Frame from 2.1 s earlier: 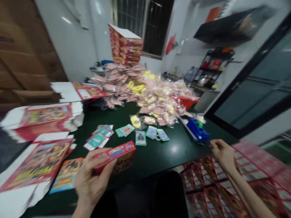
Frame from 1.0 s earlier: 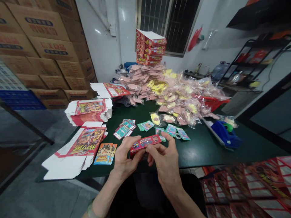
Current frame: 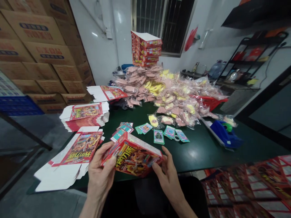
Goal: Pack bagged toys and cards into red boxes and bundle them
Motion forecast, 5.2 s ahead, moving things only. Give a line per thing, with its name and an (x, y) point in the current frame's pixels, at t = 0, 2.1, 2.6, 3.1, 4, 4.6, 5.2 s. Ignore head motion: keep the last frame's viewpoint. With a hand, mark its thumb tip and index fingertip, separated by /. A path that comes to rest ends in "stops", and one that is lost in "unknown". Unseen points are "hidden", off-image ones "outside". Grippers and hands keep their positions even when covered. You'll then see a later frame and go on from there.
small red toy box: (134, 157) hidden (207, 140) stops
large red and white display carton: (108, 93) (107, 90) (105, 89) (142, 124) (169, 148) (197, 162) (193, 158)
left hand: (116, 155)/(113, 146) (114, 100)/(112, 97) (108, 96)/(107, 92) (137, 124)/(135, 124) (170, 199)/(169, 192) (156, 157)/(175, 141) (165, 154)/(166, 154)

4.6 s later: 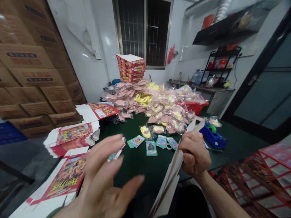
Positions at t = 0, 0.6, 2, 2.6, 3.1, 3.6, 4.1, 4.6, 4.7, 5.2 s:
large red and white display carton: (174, 173) (168, 168) (154, 190) (159, 196) (152, 201) (159, 191) (165, 199) (168, 200) (167, 197) (163, 205)
left hand: (139, 173)/(149, 156) (149, 168)/(149, 168) (124, 150)/(129, 141) (168, 143)/(160, 152) unknown
right hand: (187, 151)/(182, 154) (193, 146)/(189, 139) (139, 169)/(142, 170) (145, 185)/(151, 185) (149, 185)/(154, 184) (146, 183)/(150, 186) (157, 193)/(152, 189) (163, 202)/(156, 182) (164, 205)/(157, 185) outside/(151, 199)

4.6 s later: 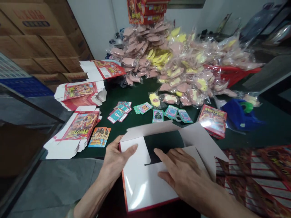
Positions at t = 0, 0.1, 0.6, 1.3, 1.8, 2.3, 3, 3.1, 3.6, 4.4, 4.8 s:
large red and white display carton: (166, 167) (165, 164) (160, 169) (161, 177) (157, 175) (155, 173) (152, 183) (153, 186) (155, 189) (166, 186) (164, 186)
left hand: (139, 145)/(133, 140) (136, 144)/(131, 140) (143, 156)/(130, 132) (146, 162)/(136, 144) (147, 162)/(136, 145) (144, 159)/(136, 145) (140, 154)/(140, 153) (143, 155)/(147, 153) (145, 159)/(154, 154) (160, 179)/(159, 153) (152, 196)/(147, 155)
right hand: (161, 167)/(156, 150) (161, 170)/(157, 153) (155, 177)/(148, 161) (190, 157)/(198, 133) (179, 156)/(191, 136) (173, 152)/(183, 133) (182, 159)/(181, 163) (186, 162)/(180, 164) (193, 182)/(174, 166) (176, 177)/(177, 168) (170, 170)/(173, 160)

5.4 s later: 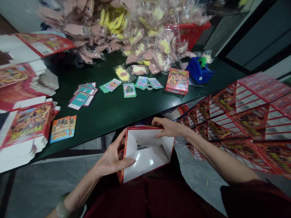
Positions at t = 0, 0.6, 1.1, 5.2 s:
large red and white display carton: (145, 153) (132, 160) (130, 159) (106, 74)
left hand: (134, 156)/(128, 127) (135, 132)/(136, 127) (140, 134)/(132, 134) (110, 118)/(112, 113)
right hand: (156, 137)/(154, 129) (144, 133)/(140, 131) (127, 166)/(126, 158) (177, 125)/(174, 122)

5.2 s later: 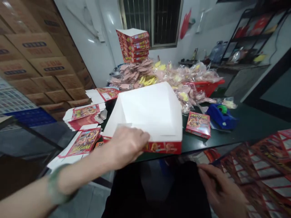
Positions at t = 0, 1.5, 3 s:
large red and white display carton: (145, 120) (144, 131) (142, 132)
left hand: (143, 150)/(144, 146) (134, 149)/(132, 148) (141, 158)/(144, 149)
right hand: (200, 171)/(197, 167) (143, 141)/(139, 138) (191, 125)/(208, 118)

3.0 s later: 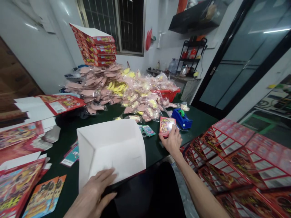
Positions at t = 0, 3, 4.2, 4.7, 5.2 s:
small red toy box: (167, 127) (202, 89) (187, 102) stops
large red and white display carton: (113, 153) (222, 92) (196, 108) stops
blue tape dispenser: (182, 119) (176, 118) (175, 119) (173, 121) (170, 128)
left hand: (113, 190)/(117, 175) (195, 91)/(196, 85) (186, 96)/(183, 87) (171, 123)/(168, 125) (168, 126)/(165, 127)
right hand: (161, 133)/(174, 125) (178, 124)/(182, 117) (185, 122)/(188, 117) (185, 116)/(179, 117) (181, 124)/(175, 123)

